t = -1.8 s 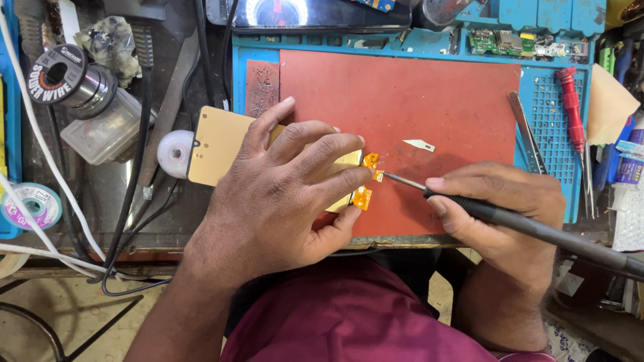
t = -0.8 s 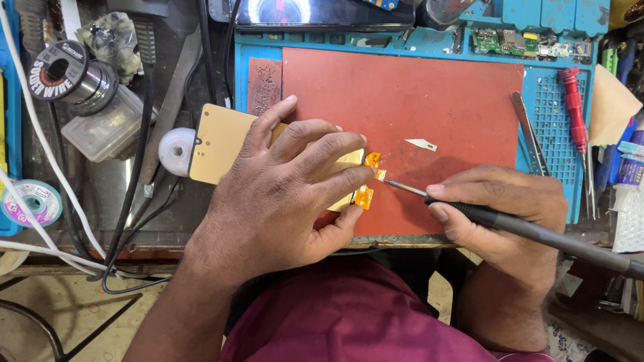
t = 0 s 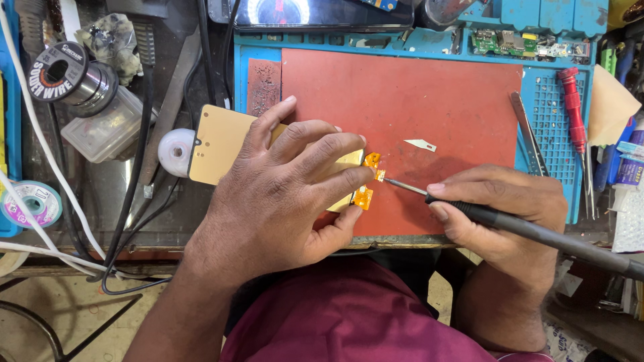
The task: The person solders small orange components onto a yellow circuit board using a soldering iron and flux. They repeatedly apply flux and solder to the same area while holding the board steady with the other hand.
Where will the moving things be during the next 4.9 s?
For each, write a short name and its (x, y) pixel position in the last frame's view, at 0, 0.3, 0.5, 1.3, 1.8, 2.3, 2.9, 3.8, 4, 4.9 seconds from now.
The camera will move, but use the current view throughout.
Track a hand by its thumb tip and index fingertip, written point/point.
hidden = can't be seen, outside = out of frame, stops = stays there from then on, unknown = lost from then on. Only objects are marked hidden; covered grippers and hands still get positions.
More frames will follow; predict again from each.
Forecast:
yellow board with orange flex connector: (278, 161) (278, 161) (277, 161) (277, 162) (277, 161) (277, 162) (280, 169) (286, 197) (285, 197) (292, 197)
black soldering iron: (510, 222) (509, 224) (507, 224) (509, 220) (509, 223) (513, 229) (499, 249) (469, 252) (469, 253) (483, 247)
left hand: (352, 208)/(368, 176) (352, 209)/(369, 178) (351, 209)/(368, 178) (352, 209)/(369, 178) (353, 208)/(370, 177) (353, 208)/(370, 177) (360, 210)/(373, 171) (369, 215)/(369, 167) (371, 215)/(371, 169) (349, 203)/(332, 127)
right hand: (436, 209)/(440, 184) (434, 210)/(439, 185) (432, 209)/(437, 184) (437, 204)/(439, 180) (436, 208)/(437, 182) (437, 208)/(444, 183) (431, 215)/(446, 193) (412, 214)/(420, 190) (413, 214)/(418, 192) (424, 215)/(430, 188)

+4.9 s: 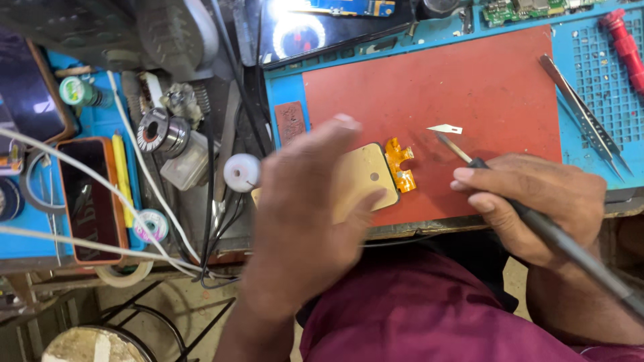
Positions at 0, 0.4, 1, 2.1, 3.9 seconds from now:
yellow board with orange flex connector: (325, 191) (331, 201) (377, 209) (384, 202) (374, 182)
black soldering iron: (530, 216) (398, 207) (471, 219) (536, 154) hidden
left hand: (378, 190)/(348, 127) (298, 148)/(263, 97) (310, 122)/(272, 70) (413, 229)/(403, 169) (420, 211)/(428, 153)
right hand: (463, 192)/(463, 165) (363, 235)/(351, 174) (422, 244)/(429, 198) (487, 117)/(515, 92) unknown

